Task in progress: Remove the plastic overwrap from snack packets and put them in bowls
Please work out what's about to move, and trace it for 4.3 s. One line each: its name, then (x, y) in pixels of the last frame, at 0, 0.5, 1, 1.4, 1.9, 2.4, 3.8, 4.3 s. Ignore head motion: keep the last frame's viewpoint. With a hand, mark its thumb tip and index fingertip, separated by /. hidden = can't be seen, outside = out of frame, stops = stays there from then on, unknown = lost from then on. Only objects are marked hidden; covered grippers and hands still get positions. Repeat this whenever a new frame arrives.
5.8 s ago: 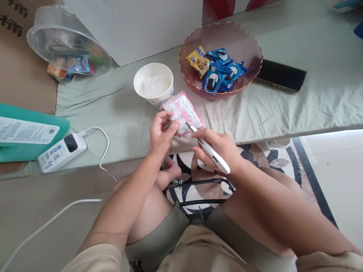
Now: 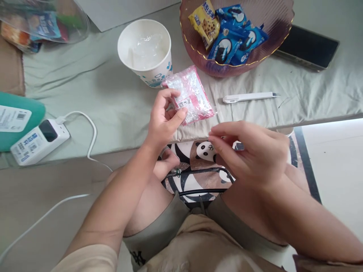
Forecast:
pink snack packets: (190, 94) (186, 107) (196, 108) (196, 107) (190, 117) (193, 115) (200, 106) (198, 103)
clear plastic overwrap: (190, 93) (186, 106) (166, 102) (164, 103) (167, 116) (165, 112) (180, 116) (179, 111)
left hand: (188, 109)/(180, 97) (185, 113)/(167, 92) (141, 95)/(137, 105) (161, 101)/(143, 89) (161, 111)/(160, 108) (158, 102)/(150, 107) (177, 145)/(163, 129) (172, 137)/(166, 119)
right hand: (217, 137)/(210, 141) (204, 126)/(194, 127) (233, 112)/(227, 116) (213, 117)/(201, 119) (202, 113)/(194, 113) (199, 130)/(191, 129) (199, 126)/(192, 100) (199, 120)/(196, 96)

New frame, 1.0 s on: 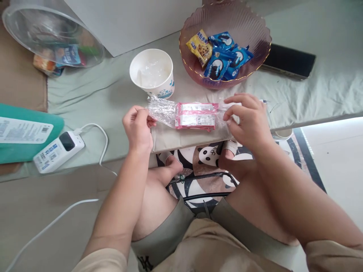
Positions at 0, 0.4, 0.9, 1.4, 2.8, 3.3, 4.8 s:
pink snack packets: (196, 116) (196, 116) (192, 124) (194, 122) (200, 114) (198, 112) (203, 42)
clear plastic overwrap: (170, 113) (169, 113) (171, 125) (170, 121) (183, 124) (182, 120) (196, 120)
left hand: (149, 107)/(146, 116) (166, 111)/(151, 102) (167, 120)/(165, 117) (164, 113)/(157, 117) (181, 149)/(169, 136) (176, 142)/(171, 127) (169, 134)/(164, 118)
right hand: (229, 118)/(224, 122) (212, 124)/(201, 126) (202, 120)/(195, 120) (200, 135)/(193, 135) (200, 132)/(192, 110) (200, 127)/(196, 107) outside

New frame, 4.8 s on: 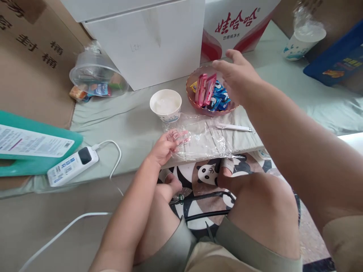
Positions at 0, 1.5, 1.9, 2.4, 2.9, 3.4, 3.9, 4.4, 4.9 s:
clear plastic overwrap: (200, 138) (196, 137) (195, 140) (191, 139) (187, 158) (195, 132) (197, 133) (197, 152) (196, 143)
left hand: (179, 148)/(175, 136) (164, 128)/(160, 127) (150, 123)/(155, 134) (162, 138)/(155, 125) (171, 154)/(178, 136) (174, 137)/(184, 126) (193, 140)/(189, 135) (178, 137)/(187, 141) (188, 143)/(185, 128)
right hand: (214, 61)/(221, 50) (230, 118)/(230, 119) (232, 127)/(231, 127) (223, 133)/(226, 127) (215, 136)/(214, 128) (202, 141)/(206, 141) (213, 136)/(204, 138) (219, 134)/(215, 124) (208, 134)/(211, 134)

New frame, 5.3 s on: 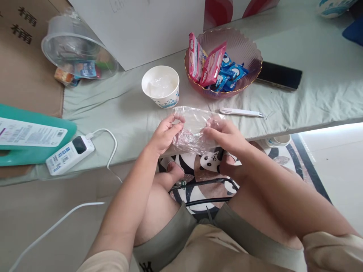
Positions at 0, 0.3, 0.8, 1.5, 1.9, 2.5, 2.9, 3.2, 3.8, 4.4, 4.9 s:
clear plastic overwrap: (194, 129) (193, 130) (193, 128) (166, 116) (164, 80) (167, 80) (163, 83) stops
left hand: (187, 125)/(182, 122) (184, 121)/(179, 120) (180, 128)/(175, 122) (160, 114)/(148, 113) (155, 80)/(160, 72) (171, 69)/(169, 66) (176, 137)/(181, 142) (176, 138)/(180, 142) (176, 138)/(180, 143) (175, 138)/(179, 144) (104, 135)/(103, 133)
right hand: (201, 130)/(208, 131) (203, 129)/(208, 127) (203, 131)/(208, 122) (205, 122)/(202, 124) (205, 122)/(201, 126) (202, 122)/(200, 127) (186, 238)/(186, 237) (201, 266)/(196, 258) outside (191, 235)/(190, 225) (116, 139)/(115, 145)

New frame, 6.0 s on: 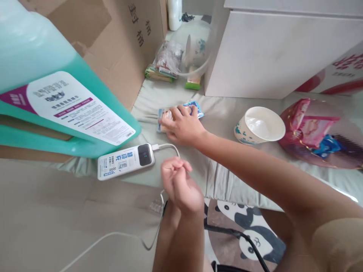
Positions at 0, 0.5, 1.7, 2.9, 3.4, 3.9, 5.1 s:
white utility knife: (329, 180) (329, 180) (329, 180) outside (355, 202) outside outside
red, white and blue snack packet: (193, 110) (264, 163) (291, 174) (287, 186) (287, 189) (291, 190) hidden
clear plastic overwrap: hidden (265, 161) (299, 174) (304, 190) (307, 194) (312, 196) hidden
wrapped orange and blue snack pack: (166, 119) (243, 175) (243, 163) stops
left hand: (181, 168)/(182, 169) (239, 167)/(238, 164) unknown
right hand: (169, 131)/(160, 121) (237, 196)/(232, 175) (297, 211)/(298, 218) outside outside/(346, 191) outside (356, 191)/outside

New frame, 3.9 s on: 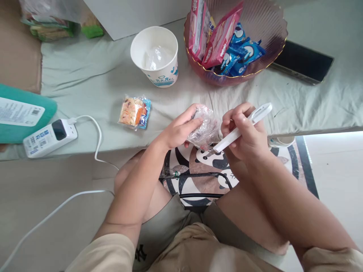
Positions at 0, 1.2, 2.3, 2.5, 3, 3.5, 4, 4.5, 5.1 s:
white utility knife: (241, 129) (266, 117) (245, 97) stops
red, white and blue snack packet: (203, 127) hidden (175, 101) (183, 114) (190, 117) (186, 117) (189, 119) (185, 120) (188, 129)
clear plastic overwrap: (203, 125) hidden (185, 121) (201, 119) (195, 118) (201, 118) (197, 116) (191, 98) (177, 118)
right hand: (239, 111)/(237, 123) (252, 108)/(254, 105) (205, 132)/(196, 124) (230, 117)/(222, 119) (218, 123)/(206, 115) (261, 102)/(253, 100) (219, 115)/(211, 123) (195, 123)/(180, 126) (197, 133)/(178, 117)

